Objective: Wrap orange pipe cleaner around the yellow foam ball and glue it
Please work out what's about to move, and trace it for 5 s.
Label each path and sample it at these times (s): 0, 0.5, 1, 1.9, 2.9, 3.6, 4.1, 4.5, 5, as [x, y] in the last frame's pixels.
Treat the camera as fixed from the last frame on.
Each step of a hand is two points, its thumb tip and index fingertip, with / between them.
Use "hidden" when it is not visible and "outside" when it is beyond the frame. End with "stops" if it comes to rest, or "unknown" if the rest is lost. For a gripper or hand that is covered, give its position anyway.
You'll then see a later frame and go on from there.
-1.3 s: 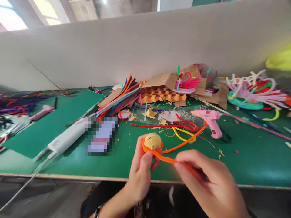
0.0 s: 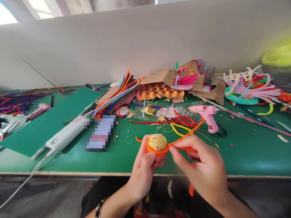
yellow foam ball: [157, 143] [158, 146] [160, 146] [159, 144] [158, 145] [158, 142] [157, 142] [159, 144] [165, 152]
orange pipe cleaner: [169, 147] [171, 148] [170, 150] [168, 151] [166, 153] [167, 150] [164, 150] [167, 153] [172, 162]
left hand: [157, 149]/[159, 147] [157, 151]/[161, 143] [159, 151]/[166, 143] [160, 155]/[157, 161] [158, 154]/[152, 166] [156, 147]/[159, 147] [158, 147]/[157, 149] [158, 149]/[159, 151] [160, 151]/[164, 163]
right hand: [172, 146]/[175, 153] [173, 145]/[176, 152] [173, 145]/[175, 153] [169, 147]/[174, 156] [166, 151]/[171, 160] [169, 149]/[171, 155] [167, 149]/[171, 157] [168, 150]/[172, 155] [168, 158]/[161, 145]

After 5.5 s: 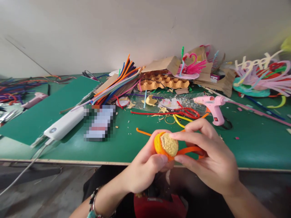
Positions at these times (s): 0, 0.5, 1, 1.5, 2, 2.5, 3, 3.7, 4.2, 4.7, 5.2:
yellow foam ball: [169, 145] [168, 146] [174, 159] [173, 150] [176, 156] [177, 159] [175, 155] [172, 150] [171, 151] [172, 152] [174, 158]
orange pipe cleaner: [175, 156] [174, 156] [176, 172] [177, 163] [181, 169] [182, 174] [181, 168] [183, 155] [182, 156] [182, 157] [162, 157]
left hand: [170, 156]/[173, 139] [167, 159]/[169, 149] [174, 169]/[177, 149] [172, 171]/[177, 153] [174, 179]/[182, 159] [184, 181]/[183, 151] [191, 179]/[174, 156] [180, 162]/[170, 155] [169, 161]/[168, 157] [172, 163]/[171, 155] [170, 169]/[170, 160]
right hand: [174, 151]/[168, 138] [172, 151]/[164, 140] [179, 165]/[175, 155] [180, 156]/[176, 145] [182, 162]/[176, 148] [184, 170]/[177, 157] [180, 164]/[175, 153] [177, 160]/[175, 150] [172, 161]/[174, 154] [174, 161]/[175, 156] [176, 167]/[176, 159]

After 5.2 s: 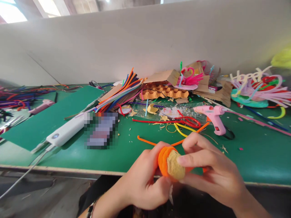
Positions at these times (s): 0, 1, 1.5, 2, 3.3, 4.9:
yellow foam ball: [175, 165] [172, 150] [174, 147] [173, 147] [166, 146] [153, 131]
orange pipe cleaner: [164, 163] [179, 159] [179, 157] [180, 156] [175, 154] [176, 158]
pink hot glue gun: [213, 115] [213, 115] [213, 115] [213, 115] [213, 115] [247, 105]
left hand: [172, 177]/[171, 167] [168, 152]/[172, 144] [171, 147]/[169, 159] [170, 146]/[164, 164] [166, 151]/[164, 152] [155, 136]/[152, 146]
right hand: [178, 175]/[177, 165] [174, 157]/[175, 148] [177, 163]/[174, 140] [180, 154]/[174, 140] [176, 151]/[170, 141] [217, 115]/[228, 120]

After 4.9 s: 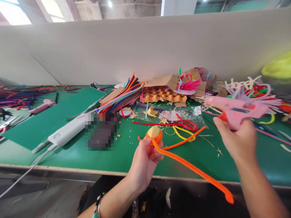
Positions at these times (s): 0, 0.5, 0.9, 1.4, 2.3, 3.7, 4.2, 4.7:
yellow foam ball: [154, 133] [154, 134] [155, 135] [155, 135] [157, 137] [163, 145] [168, 149] [172, 151]
orange pipe cleaner: [175, 157] [177, 160] [178, 161] [177, 164] [167, 170] [170, 163] [177, 160] [181, 160]
pink hot glue gun: [237, 111] [212, 133] [212, 134] [212, 130] [214, 126] [207, 118] stops
left hand: [156, 137]/[152, 146] [156, 142]/[155, 144] [157, 141]/[157, 140] [158, 142]/[158, 138] [158, 144]/[160, 142] [163, 153]/[163, 155] [169, 160]/[172, 144] [171, 160]/[171, 150]
right hand: [212, 119]/[222, 124] [195, 142]/[207, 154] [200, 142]/[212, 155] [205, 140]/[217, 151] [207, 135]/[216, 142] unknown

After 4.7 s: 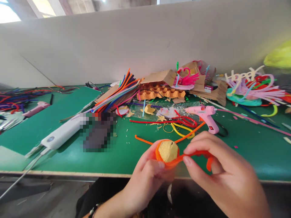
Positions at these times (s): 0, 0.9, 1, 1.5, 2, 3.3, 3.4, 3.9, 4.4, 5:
yellow foam ball: [168, 151] [173, 158] [174, 160] [177, 171] [175, 179] [176, 171] [176, 173] [175, 182] [178, 157] [178, 155]
orange pipe cleaner: [177, 161] [185, 161] [186, 163] [190, 171] [189, 178] [190, 181] [190, 183] [192, 194] [188, 164] [185, 166]
left hand: [166, 162]/[168, 150] [169, 169]/[178, 155] [169, 172]/[181, 156] [167, 186]/[187, 165] [164, 192]/[188, 178] [161, 177]/[190, 185] [160, 180]/[191, 185] [157, 187]/[191, 201] [173, 162]/[177, 164] [178, 168]/[184, 162]
right hand: [185, 153]/[189, 160] [190, 148]/[194, 156] [190, 148]/[194, 156] [187, 157]/[191, 157] [184, 168]/[186, 166] [189, 158]/[189, 165] [187, 159]/[187, 165] [185, 164]/[181, 171] [179, 175]/[180, 149] [175, 159]/[177, 150]

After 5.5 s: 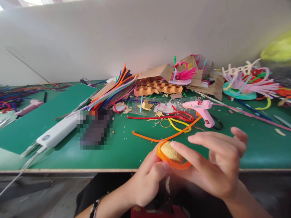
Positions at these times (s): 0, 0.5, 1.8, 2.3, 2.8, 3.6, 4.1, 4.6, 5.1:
yellow foam ball: [172, 152] [170, 152] [169, 153] [170, 153] [169, 153] [158, 146] [158, 148] stops
orange pipe cleaner: [179, 166] [178, 165] [175, 165] [175, 165] [175, 165] [171, 157] stops
left hand: [170, 160]/[180, 155] [168, 156]/[177, 155] [166, 153]/[177, 163] [177, 154]/[178, 170] [177, 162]/[174, 170] [158, 152]/[151, 161] [157, 155]/[156, 155] [159, 158]/[158, 157] [159, 158]/[154, 168]
right hand: [167, 156]/[169, 146] [166, 158]/[169, 147] [169, 152]/[172, 147] [172, 155]/[172, 147] [170, 156]/[171, 148] [174, 156]/[178, 153] [173, 152]/[177, 159] [174, 151]/[179, 161] [173, 151]/[179, 161]

